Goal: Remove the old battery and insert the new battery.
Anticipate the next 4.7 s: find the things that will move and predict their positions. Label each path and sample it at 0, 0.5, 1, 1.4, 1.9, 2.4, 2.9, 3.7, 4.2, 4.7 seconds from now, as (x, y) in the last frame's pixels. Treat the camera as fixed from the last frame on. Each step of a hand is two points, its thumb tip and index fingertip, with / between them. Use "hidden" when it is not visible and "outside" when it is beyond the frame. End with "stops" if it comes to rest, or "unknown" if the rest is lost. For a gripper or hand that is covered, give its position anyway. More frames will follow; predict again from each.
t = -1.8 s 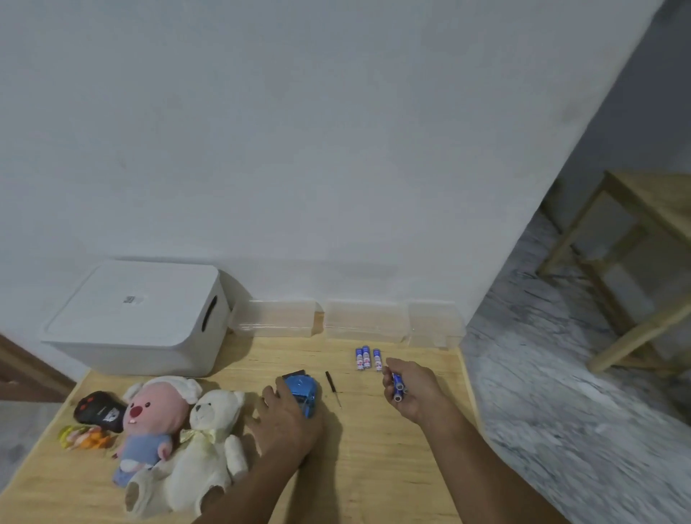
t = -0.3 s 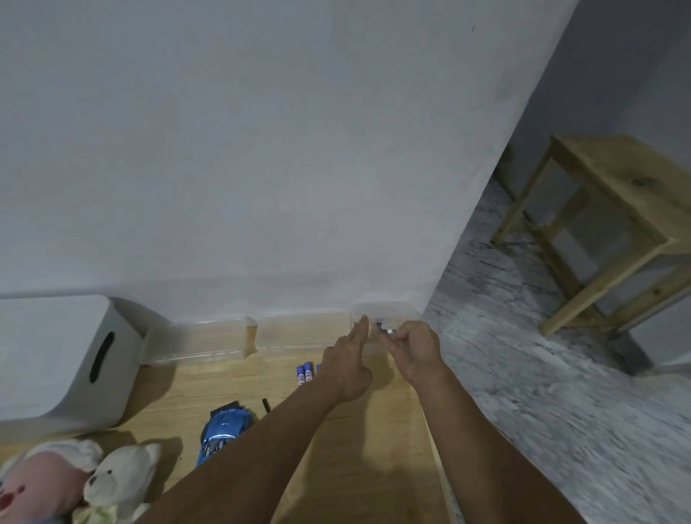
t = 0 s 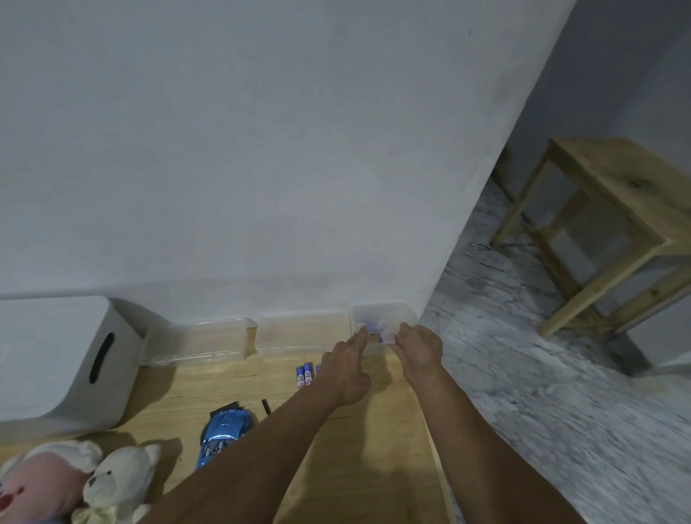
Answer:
blue toy car: (222, 436) (222, 436) (222, 436) (222, 436) (227, 471) (218, 469) (182, 426) (182, 392) (181, 386) (176, 383)
blue and white battery: (300, 376) (300, 376) (300, 376) (300, 376) (300, 376) (304, 376) (285, 391) (224, 357) (216, 354) (213, 353)
left hand: (359, 376)/(365, 323) (364, 382)/(361, 336) (363, 385)/(361, 335) (353, 384)/(356, 337) (249, 417)/(226, 400) (237, 455)/(203, 431) (190, 405)/(199, 399) (179, 366)/(214, 359) (172, 351)/(217, 345) (172, 346)/(215, 346)
right hand: (398, 333)/(396, 329) (404, 338)/(404, 331) (386, 369)/(393, 349) (385, 367)/(388, 346) (308, 384)/(304, 381) (299, 394)/(299, 387) (292, 397)/(295, 390) (227, 351)/(225, 347) (221, 355)/(221, 345) (223, 362)/(214, 354)

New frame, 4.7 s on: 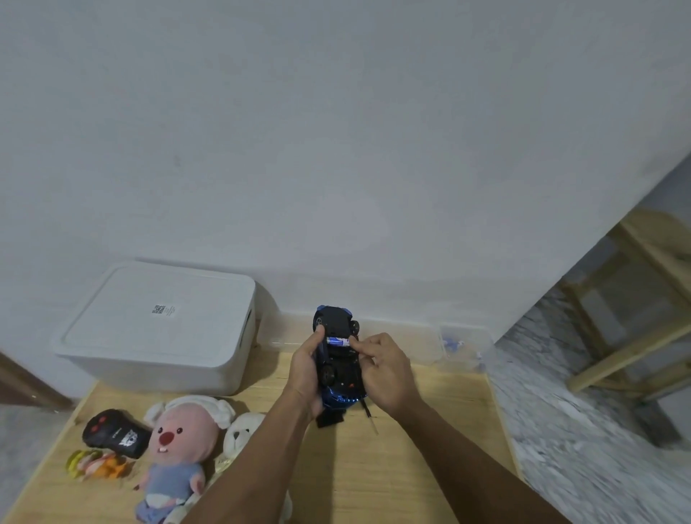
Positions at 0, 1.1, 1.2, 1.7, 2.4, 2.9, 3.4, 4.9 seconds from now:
blue and white battery: (338, 341) (343, 347) (343, 345) (343, 342) (348, 340) (344, 345) (348, 354) (337, 352)
blue and white battery: hidden (419, 380) (418, 374) (357, 339) (349, 347) (348, 353) (351, 361) (340, 359)
blue and white battery: (405, 375) (405, 375) (405, 375) hidden hidden hidden hidden (364, 350)
left hand: (324, 328)/(353, 334) (331, 337)/(348, 349) (331, 336)/(347, 347) (333, 332)/(349, 344) (339, 337)/(347, 345) (339, 347)/(343, 351) (346, 343)/(344, 355) (324, 355)/(343, 358)
right hand: (360, 349)/(348, 341) (421, 389)/(419, 377) (420, 378)/(420, 373) (361, 342)/(368, 331) (362, 348)/(366, 336) (357, 351)/(364, 345) (355, 346)/(368, 356) (374, 349)/(379, 345)

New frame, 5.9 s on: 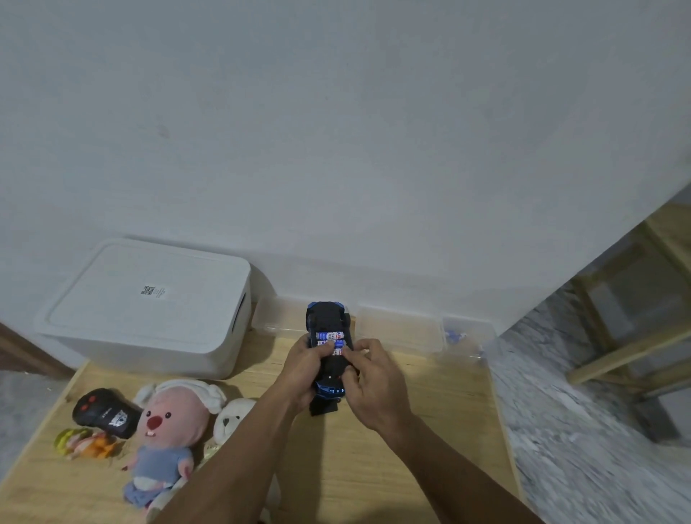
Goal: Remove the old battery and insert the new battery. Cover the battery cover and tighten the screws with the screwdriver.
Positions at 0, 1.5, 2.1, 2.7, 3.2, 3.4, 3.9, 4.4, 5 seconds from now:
blue toy car: (329, 350) (288, 358) (310, 361) (313, 356) (315, 354) (315, 355) (320, 353) stops
black battery cover: (323, 406) (332, 377) (330, 342) (316, 352) (315, 347) (331, 333) (334, 337) (325, 344) (323, 347)
blue and white battery: (330, 336) (286, 344) (306, 347) (307, 343) (307, 341) (308, 340) (311, 338) hidden hidden
blue and white battery: (330, 344) (288, 352) (306, 354) (309, 352) (311, 349) (311, 348) (316, 346) hidden hidden
blue and white battery: (335, 351) (289, 361) (311, 363) (312, 360) (312, 357) (316, 356) (321, 356) hidden hidden
left hand: (334, 346)/(334, 338) (271, 336)/(292, 347) (290, 344)/(313, 352) (296, 341)/(319, 346) (300, 339)/(321, 343) (296, 340)/(316, 343) (304, 336)/(321, 340) (307, 335)/(328, 342) (305, 334)/(327, 343)
right hand: (350, 365)/(343, 350) (339, 371)/(337, 362) (341, 337)/(333, 317) (321, 354)/(312, 346) (326, 353)/(318, 348) (344, 335)/(348, 321) (349, 321)/(333, 312) (333, 326)/(325, 324) (331, 330)/(321, 322)

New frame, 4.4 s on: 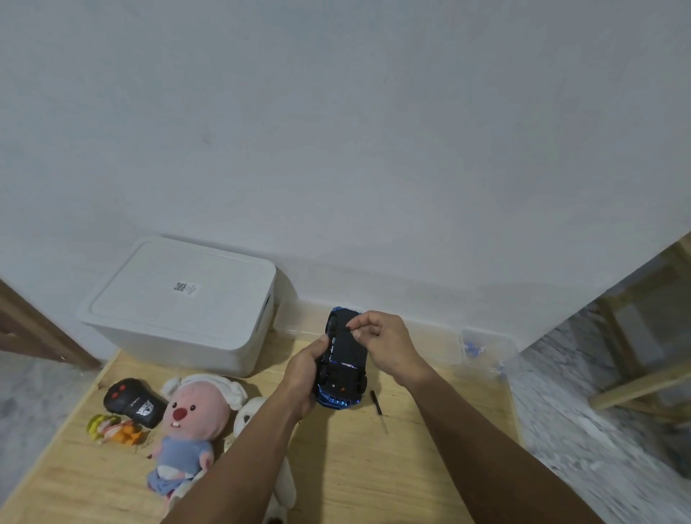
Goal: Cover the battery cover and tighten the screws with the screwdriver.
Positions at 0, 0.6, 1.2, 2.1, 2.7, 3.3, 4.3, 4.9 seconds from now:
blue toy car: (342, 359) (342, 360) (332, 371) (329, 384) (329, 383) (339, 375) (350, 370) (348, 370)
small black screwdriver: (379, 411) (379, 411) (379, 411) (385, 405) (382, 401) (371, 356) hidden hidden
black battery cover: (348, 348) (345, 351) (335, 365) (331, 379) (330, 378) (341, 368) (350, 363) (350, 364)
left hand: (328, 338)/(348, 347) (327, 338)/(347, 348) (332, 363)/(335, 359) (328, 373)/(328, 370) (327, 374)/(329, 370) (337, 368)/(342, 362) (346, 363)/(352, 354) (347, 363)/(353, 354)
right hand: (354, 331)/(347, 329) (352, 335)/(343, 327) (392, 374)/(382, 370) (379, 414)/(374, 412) (377, 399)/(373, 402) (360, 354)/(356, 354) (365, 351)/(360, 349) (363, 360)/(358, 352)

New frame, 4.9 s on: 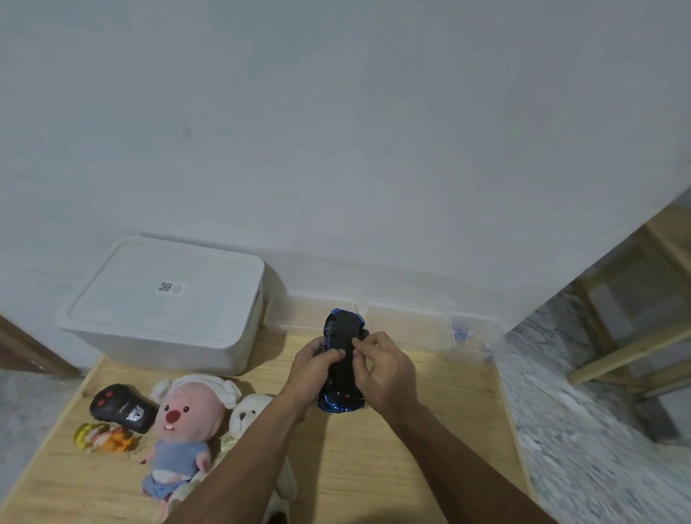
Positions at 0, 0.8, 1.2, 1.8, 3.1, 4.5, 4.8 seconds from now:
blue toy car: (342, 361) (338, 363) (339, 362) (339, 367) (337, 369) (324, 371) (324, 369)
small black screwdriver: hidden (377, 344) (379, 317) (358, 318) (350, 324) (370, 361) (365, 381)
black battery cover: (343, 354) (340, 357) (341, 356) (341, 359) (340, 362) (323, 366) (323, 363)
left hand: (340, 354)/(346, 344) (336, 354)/(336, 352) (339, 334)/(346, 346) (341, 338)/(342, 349) (339, 342)/(341, 352) (310, 352)/(332, 358) (307, 350)/(323, 352)
right hand: (357, 349)/(351, 343) (365, 344)/(362, 331) (383, 311)/(381, 305) (358, 313)/(356, 304) (355, 313)/(351, 301) (381, 367)/(380, 373) (370, 389)/(371, 392)

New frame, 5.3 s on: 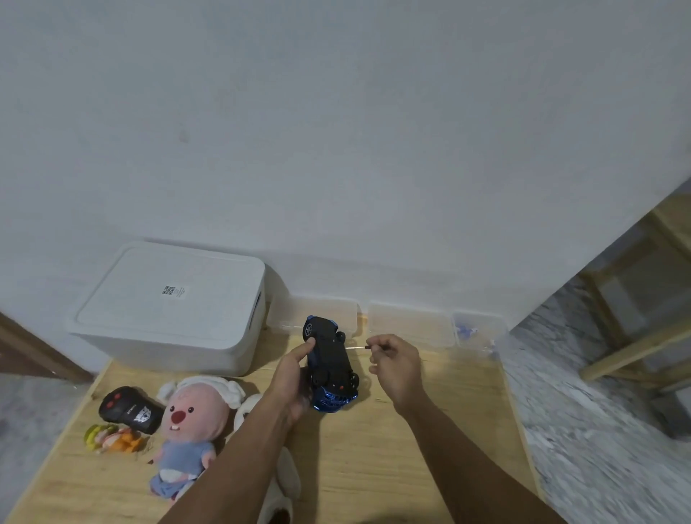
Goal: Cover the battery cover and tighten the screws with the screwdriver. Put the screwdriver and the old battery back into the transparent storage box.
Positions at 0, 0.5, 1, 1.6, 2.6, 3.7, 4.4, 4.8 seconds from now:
blue toy car: (329, 364) (333, 361) (335, 360) (335, 362) (335, 365) (352, 405) stops
small black screwdriver: (365, 347) (362, 327) (362, 327) (360, 327) (361, 334) (386, 377) (365, 342) (355, 325)
left hand: (318, 342)/(332, 350) (322, 339)/(338, 348) (325, 338)/(340, 348) (326, 338)/(338, 347) (339, 343)/(343, 363) (335, 395)/(345, 392) (321, 329)/(320, 326) (310, 314)/(307, 323)
right hand: (376, 348)/(366, 346) (366, 327)/(368, 316) (368, 323)/(370, 310) (375, 318)/(367, 307) (360, 352)/(346, 345) (380, 401)/(364, 407) (363, 356)/(355, 340) (348, 346)/(346, 325)

